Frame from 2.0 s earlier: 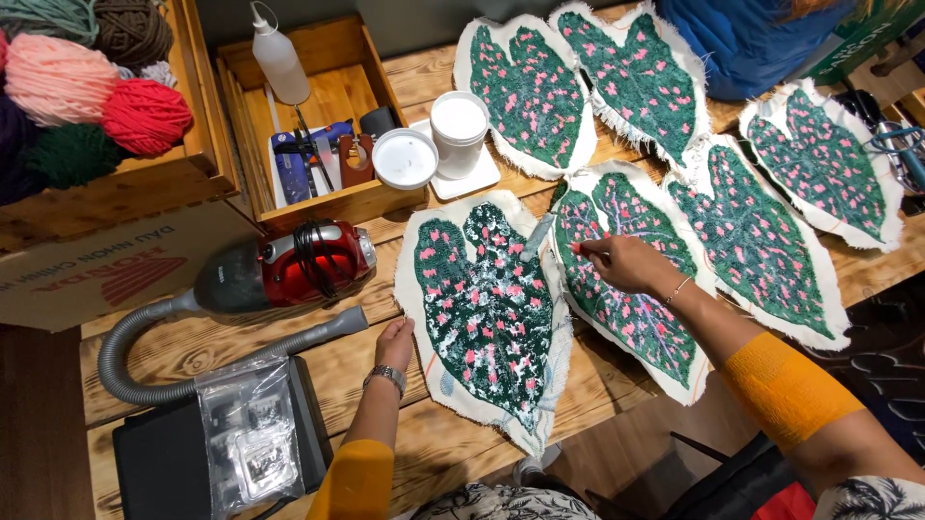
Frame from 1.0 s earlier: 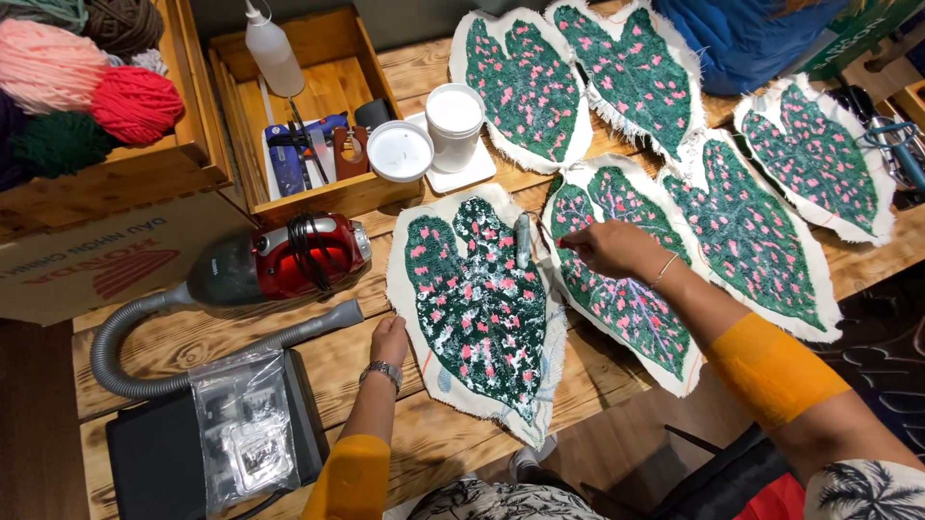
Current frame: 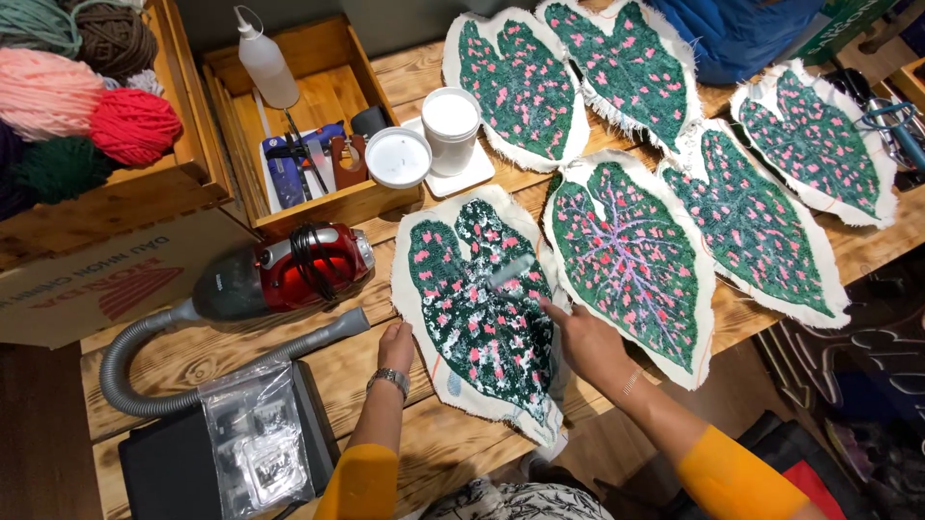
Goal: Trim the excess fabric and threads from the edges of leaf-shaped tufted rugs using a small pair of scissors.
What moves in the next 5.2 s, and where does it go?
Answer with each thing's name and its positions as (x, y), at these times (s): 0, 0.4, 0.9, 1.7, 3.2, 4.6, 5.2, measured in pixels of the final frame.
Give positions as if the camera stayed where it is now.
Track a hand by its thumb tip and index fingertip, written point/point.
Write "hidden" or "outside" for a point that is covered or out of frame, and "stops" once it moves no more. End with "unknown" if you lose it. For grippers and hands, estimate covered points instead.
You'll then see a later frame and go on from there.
small paint roller with red handle: (529, 289) (529, 289) (539, 300) (522, 270) (486, 319) (472, 318) (477, 311)
left hand: (409, 325)/(414, 329) (408, 325)/(414, 332) (407, 325)/(414, 331) (408, 326)/(414, 331) (408, 324)/(410, 332) (413, 343)/(411, 343) (419, 349)/(417, 349)
right hand: (570, 330)/(541, 301) (555, 327)/(532, 298) (562, 342)/(541, 310) (545, 304)/(524, 279) (502, 327)/(512, 318) (497, 306)/(498, 302) (499, 335)/(499, 358)

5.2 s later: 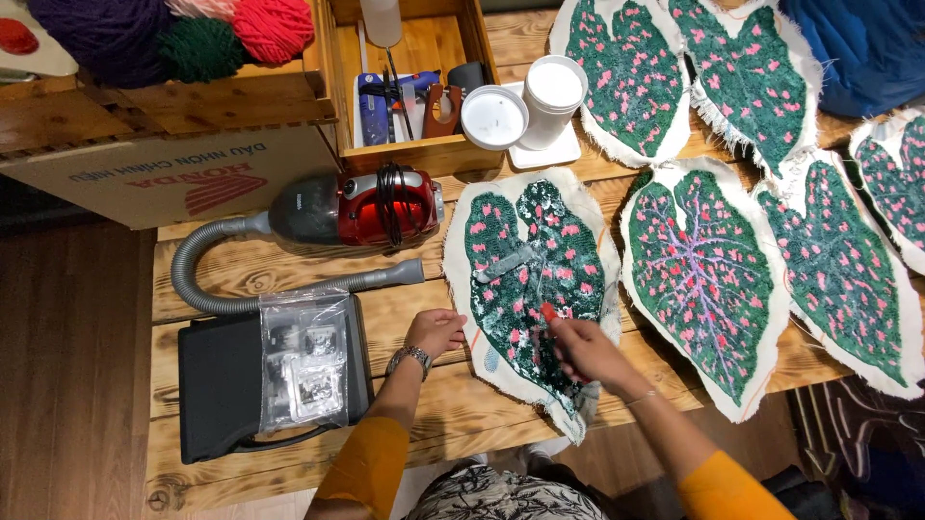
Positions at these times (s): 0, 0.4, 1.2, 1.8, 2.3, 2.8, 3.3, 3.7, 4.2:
small paint roller with red handle: (538, 292) (517, 310) (513, 336) (522, 338) (534, 361) (522, 337) (547, 379) (565, 385) (583, 388)
right hand: (555, 320)/(548, 343) (521, 335)/(517, 361) (514, 361)/(512, 389) (525, 359)/(533, 391) (538, 386)/(546, 397) (525, 358)/(531, 395) (560, 401)/(564, 427) (585, 406)/(591, 431) (610, 409)/(614, 429)

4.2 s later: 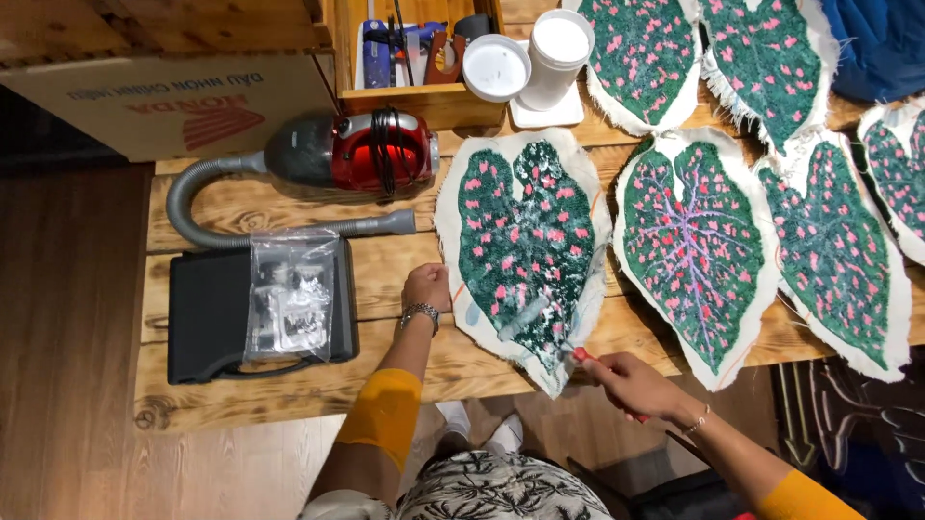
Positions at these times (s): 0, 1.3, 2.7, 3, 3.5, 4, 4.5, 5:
small paint roller with red handle: (564, 342) (577, 343) (612, 383) (607, 377) (609, 393) (582, 378) (578, 353) (580, 346)
left hand: (445, 272)/(445, 274) (476, 323)/(473, 324) (544, 387)/(540, 387) (540, 388)/(539, 389) stops
right hand: (587, 362)/(590, 384) (598, 355)/(634, 393) (634, 406)/(661, 433) (629, 399)/(654, 424) (627, 414)/(646, 450) (589, 395)/(583, 434) (584, 366)/(574, 408) (584, 358)/(574, 400)

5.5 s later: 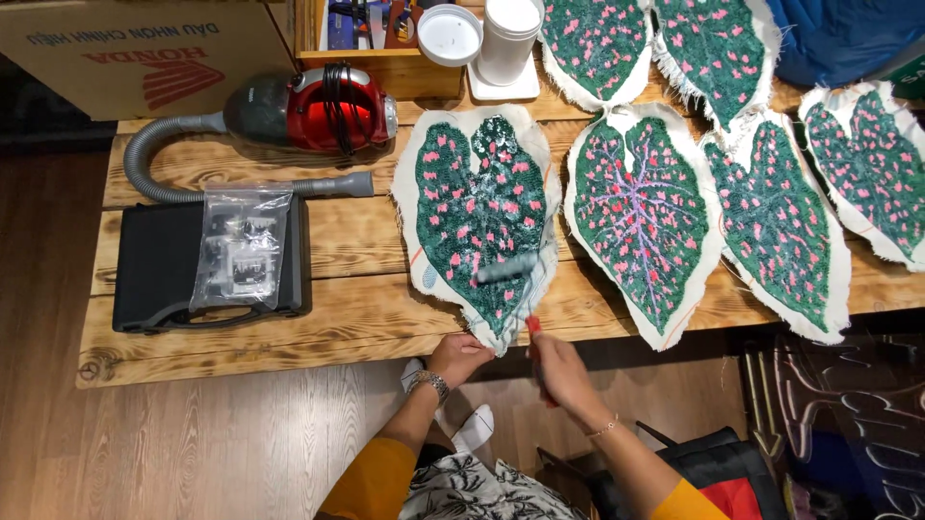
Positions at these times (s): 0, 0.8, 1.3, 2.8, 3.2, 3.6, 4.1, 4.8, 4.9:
small paint roller with red handle: (529, 309) (510, 268) (520, 263) (526, 203) (511, 217) (500, 198) (497, 196) (510, 220) (512, 220)
left hand: (491, 352)/(491, 351) (472, 327)/(469, 335) (471, 330)/(469, 334) (471, 327)/(469, 336) (505, 348)/(503, 357) (507, 345)/(514, 353) (504, 349)/(504, 354) (506, 358)/(500, 364) (506, 359)/(502, 363)
right hand: (540, 334)/(534, 365) (518, 313)/(519, 280) (525, 305)/(531, 282) (540, 229)/(541, 224) (523, 236)/(526, 233) (508, 216)/(513, 220) (506, 215)/(509, 214) (515, 234)/(519, 239) (521, 239)/(526, 238)

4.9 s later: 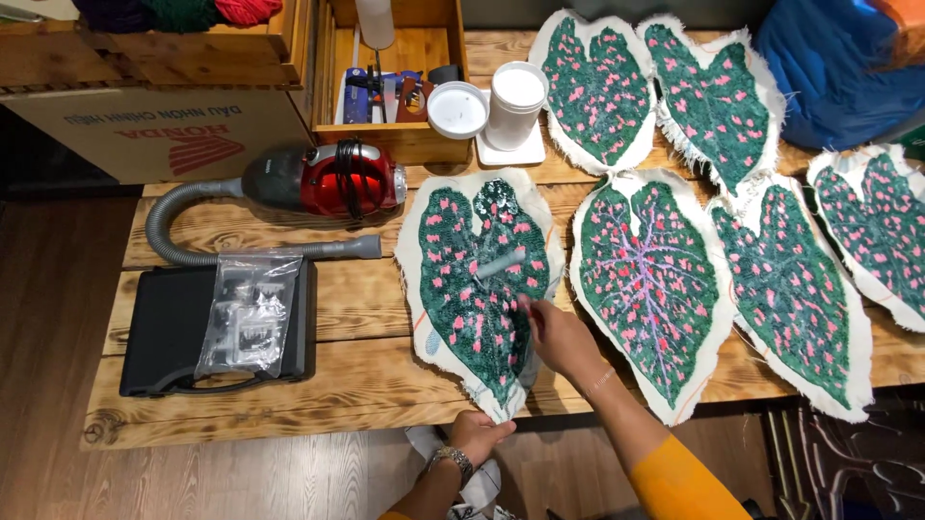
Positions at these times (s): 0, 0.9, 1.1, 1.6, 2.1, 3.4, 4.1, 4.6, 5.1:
small paint roller with red handle: (519, 292) (497, 231) (526, 239) (523, 227) (515, 207) (540, 201) (557, 201) (555, 216) (575, 217)
left hand: (512, 425)/(508, 430) (516, 432)/(505, 439) (491, 398)/(477, 418) (482, 188)/(491, 185) (470, 186)/(488, 184) (469, 197)/(486, 196) (470, 199)/(485, 198) stops
right hand: (527, 312)/(532, 309) (506, 249)/(511, 247) (541, 261)/(543, 255) (537, 247)/(540, 238) (538, 224)/(538, 216) (565, 204)/(560, 199) (578, 207)/(572, 206) (578, 224)/(570, 219) (604, 240)/(600, 221)

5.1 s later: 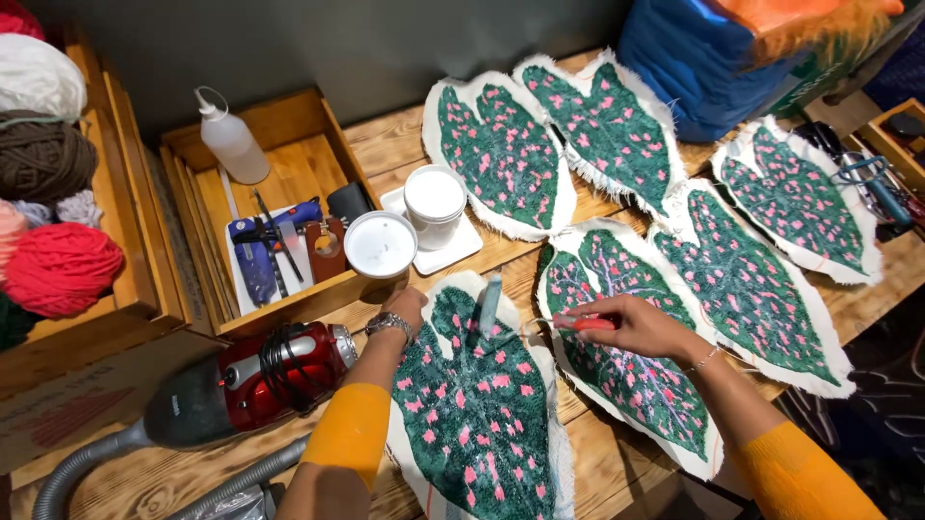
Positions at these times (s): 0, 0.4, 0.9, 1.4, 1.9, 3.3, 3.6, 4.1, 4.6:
small paint roller with red handle: (542, 319) (502, 208) (482, 204) (509, 198) (525, 239) (491, 301) (508, 304) (505, 290) (500, 311)
left hand: (416, 315)/(426, 301) (417, 318)/(425, 303) (437, 345)/(431, 329) (416, 360)/(409, 349) (378, 400)/(375, 399) (386, 406)/(383, 411) stops
right hand: (583, 339)/(567, 314) (529, 237)/(522, 229) (504, 226)/(502, 221) (524, 216)/(515, 223) (556, 266)/(532, 272) (511, 329)/(523, 325) (529, 333)/(544, 333) (521, 317)/(536, 315) (518, 340)/(532, 336)

